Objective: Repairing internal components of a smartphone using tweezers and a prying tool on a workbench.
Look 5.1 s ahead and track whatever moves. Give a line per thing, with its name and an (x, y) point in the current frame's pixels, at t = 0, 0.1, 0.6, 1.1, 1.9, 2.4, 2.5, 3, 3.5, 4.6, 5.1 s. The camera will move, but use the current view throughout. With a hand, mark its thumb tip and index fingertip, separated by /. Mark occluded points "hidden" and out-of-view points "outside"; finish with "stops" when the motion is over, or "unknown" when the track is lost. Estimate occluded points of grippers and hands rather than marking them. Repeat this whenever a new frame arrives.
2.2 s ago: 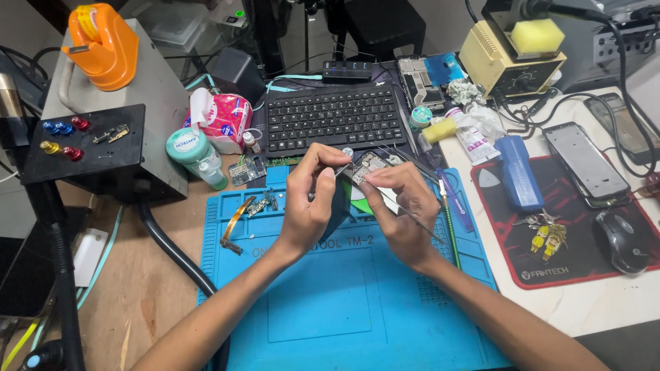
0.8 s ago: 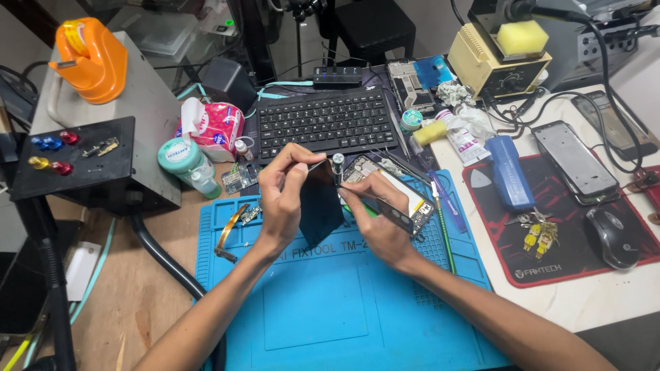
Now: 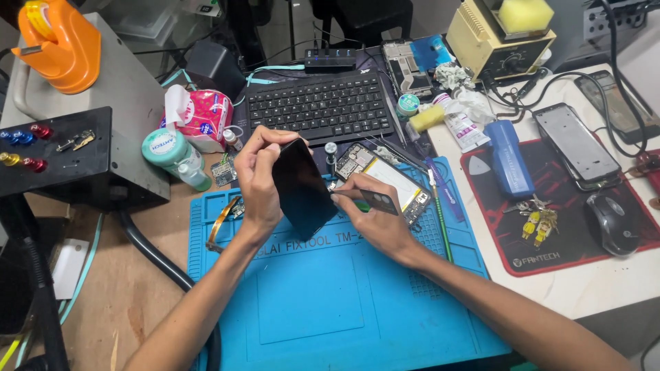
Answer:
black smartphone screen panel: (303, 190) (304, 189) (307, 192) (324, 203) (314, 199) (304, 192) (300, 189) (299, 187) (330, 203) (310, 195) (305, 192)
thin flat metal prying tool: (369, 199) (368, 198) (364, 194) (391, 199) (379, 188) (367, 201) (364, 200) (371, 193) (400, 204) (373, 198) (367, 196)
left hand: (275, 144)/(297, 140) (276, 143)/(298, 140) (282, 146)/(304, 144) (309, 164)/(332, 159) (292, 158)/(316, 156) (276, 147)/(301, 145) (268, 144)/(291, 142) (266, 143)/(288, 138) (314, 170)/(340, 167) (285, 152)/(310, 151) (274, 147)/(298, 142)
right hand: (335, 197)/(336, 199) (337, 198)/(337, 201) (338, 197)/(337, 203) (349, 175)/(353, 168) (333, 166)/(334, 164) (335, 196)/(335, 197) (335, 196)/(334, 199) (336, 193)/(335, 198) (350, 179)/(356, 174) (337, 188)/(339, 190) (338, 198)/(340, 204)

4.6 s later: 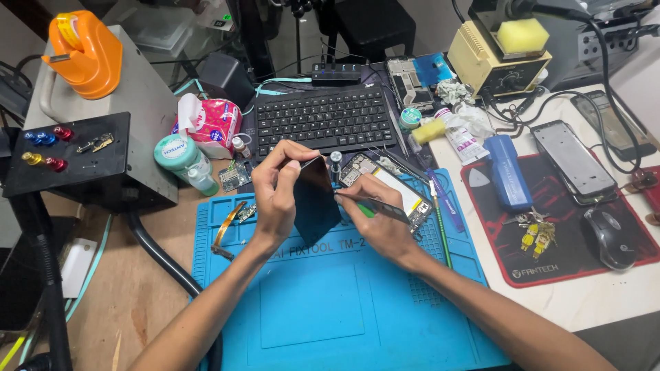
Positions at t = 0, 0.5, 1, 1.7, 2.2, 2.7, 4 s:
black smartphone screen panel: (316, 201) (310, 198) (311, 200) (313, 200) (324, 206) (329, 207) (319, 202)
thin flat metal prying tool: (375, 206) (369, 205) (367, 200) (386, 197) (383, 224) (390, 208) (377, 213)
left hand: (293, 160)/(316, 159) (282, 154)/(305, 150) (284, 157)/(305, 156) (293, 158)/(317, 155) (308, 166)/(332, 162) (315, 170)/(340, 167) (297, 161)/(319, 160)
right hand: (341, 196)/(343, 198) (341, 206)/(343, 211) (339, 205)/(342, 206) (356, 180)/(353, 192) (350, 196)/(355, 192) (356, 180)/(363, 177) (340, 196)/(341, 194)

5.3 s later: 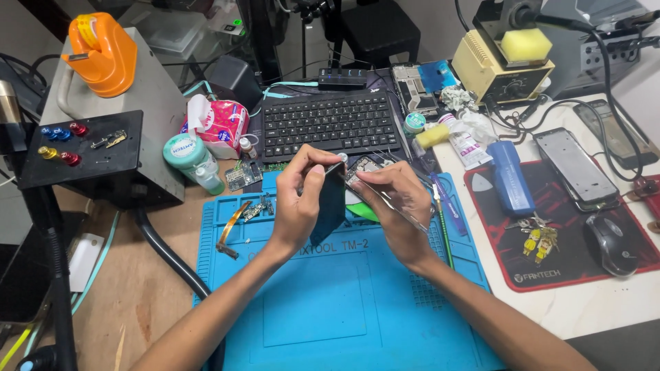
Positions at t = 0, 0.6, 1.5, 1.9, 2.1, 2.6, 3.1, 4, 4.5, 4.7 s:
black smartphone screen panel: (330, 204) (338, 204) (328, 205) (322, 201) (319, 199) (317, 198) (321, 201) (334, 206) stops
thin flat metal prying tool: (392, 205) (407, 206) (395, 202) (378, 205) (374, 208) (369, 205) (399, 192) (394, 209) stops
left hand: (317, 161)/(339, 160) (328, 171)/(351, 167) (315, 167)/(339, 165) (302, 160)/(326, 158) (297, 158)/(320, 155) (302, 159)/(327, 155) (303, 158)/(329, 155) (325, 175)/(347, 170) stops
right hand: (356, 184)/(360, 175) (362, 180)/(368, 174) (349, 172)/(351, 166) (342, 183)/(341, 179) (341, 193)/(342, 192) (341, 203)/(342, 205) (356, 188)/(361, 191) (351, 186)/(355, 176) (359, 179)/(363, 174) (355, 180)/(359, 177)

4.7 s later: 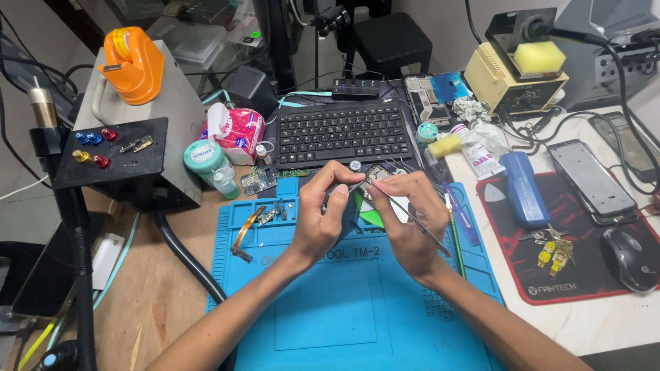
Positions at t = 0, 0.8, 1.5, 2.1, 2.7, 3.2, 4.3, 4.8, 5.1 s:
black smartphone screen panel: (350, 211) (336, 209) (335, 210) (336, 209) (348, 212) (349, 212) (332, 203) (333, 205) (334, 209)
thin flat metal prying tool: (411, 218) (391, 218) (388, 213) (401, 220) (416, 213) (414, 212) (387, 219) (388, 218) (390, 214)
left hand: (342, 182)/(363, 181) (317, 171)/(340, 170) (319, 169)/(341, 167) (318, 166)/(344, 164) (341, 177)/(364, 175) (340, 177)/(362, 177) (313, 160)/(335, 157) (313, 166)/(334, 164) (321, 170)/(341, 169)
right hand: (369, 187)/(374, 184) (356, 200)/(360, 200) (355, 209)/(352, 213) (366, 197)/(367, 191) (371, 188)/(377, 181) (369, 185)/(374, 181) (356, 209)/(357, 210) (356, 206)/(356, 206) (354, 199)/(357, 198)

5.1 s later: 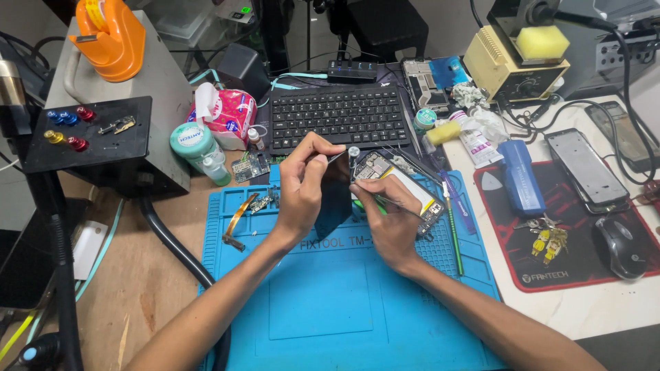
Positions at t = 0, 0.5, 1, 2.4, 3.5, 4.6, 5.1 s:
black smartphone screen panel: (333, 196) (341, 199) (347, 199) (341, 197) (329, 190) (347, 199) (338, 197)
thin flat metal prying tool: (390, 202) (400, 198) (428, 193) (412, 196) (384, 201) (416, 197) (407, 189)
left hand: (320, 155)/(341, 154) (334, 162)/(357, 160) (341, 165)/(363, 167) (331, 159)/(354, 158) (306, 147)/(330, 144) (334, 164)/(360, 162) (323, 158)/(348, 159)
right hand: (353, 186)/(356, 184) (363, 176)/(365, 173) (379, 164)/(381, 166) (364, 168)/(371, 163) (351, 193)/(352, 197) (372, 172)/(375, 169) (360, 165)/(363, 164)

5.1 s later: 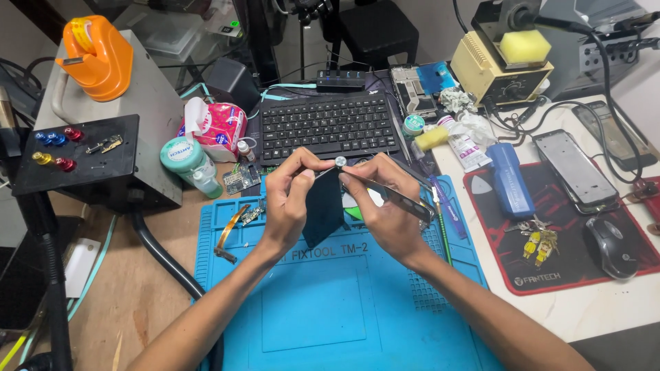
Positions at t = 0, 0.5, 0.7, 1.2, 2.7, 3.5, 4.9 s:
black smartphone screen panel: (324, 207) (316, 201) (314, 197) (312, 196) (334, 210) (322, 207) (310, 192)
thin flat metal prying tool: (391, 197) (375, 202) (375, 207) (372, 201) (400, 207) (379, 212) (385, 197)
left hand: (307, 169)/(332, 169) (293, 158)/(319, 155) (291, 156)/(314, 154) (289, 150)/(312, 148) (324, 173)/(350, 170) (302, 164)/(327, 162) (301, 157)/(301, 155)
right hand: (343, 175)/(346, 173) (339, 193)/(340, 194) (343, 201)/(342, 204) (338, 205)/(339, 208) (357, 180)/(361, 176) (345, 207)/(345, 208) (334, 204)/(336, 202)

